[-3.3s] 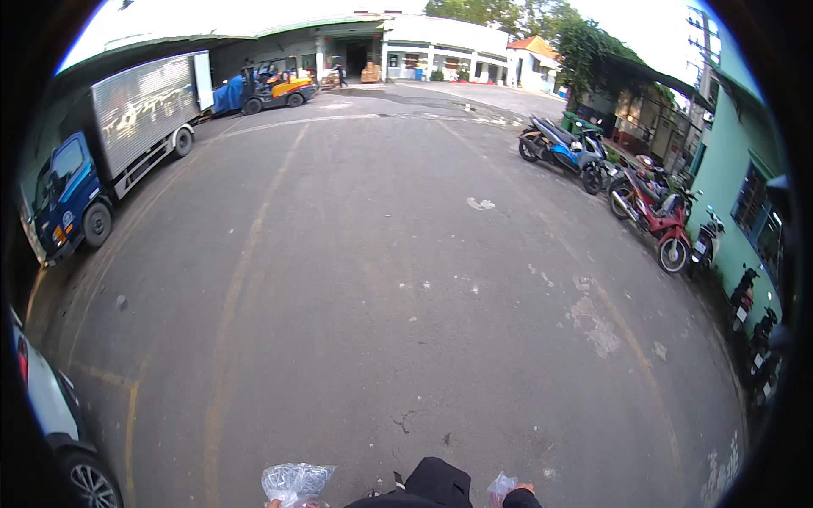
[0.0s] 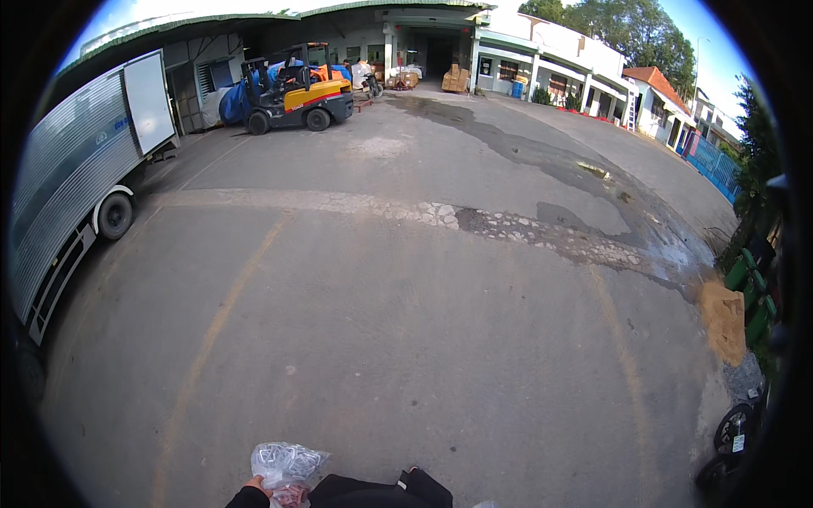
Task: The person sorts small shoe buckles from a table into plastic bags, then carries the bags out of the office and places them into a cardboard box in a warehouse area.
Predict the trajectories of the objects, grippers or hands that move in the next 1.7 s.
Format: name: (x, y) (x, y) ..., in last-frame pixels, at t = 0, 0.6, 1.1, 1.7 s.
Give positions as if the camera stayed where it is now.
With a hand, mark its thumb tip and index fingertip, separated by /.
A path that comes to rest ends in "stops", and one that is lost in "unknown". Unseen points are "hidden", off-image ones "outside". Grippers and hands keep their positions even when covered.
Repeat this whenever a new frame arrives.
clear plastic bags of silver and red buckles: hidden (335, 313) (378, 219) (400, 166)
small clear plastic bag of pinkish buckles: (486, 504) (504, 300) (497, 208) hidden
right hand: (483, 504)/(488, 505) (492, 316)/(494, 321) (497, 208)/(499, 211) (482, 189)/(484, 192)

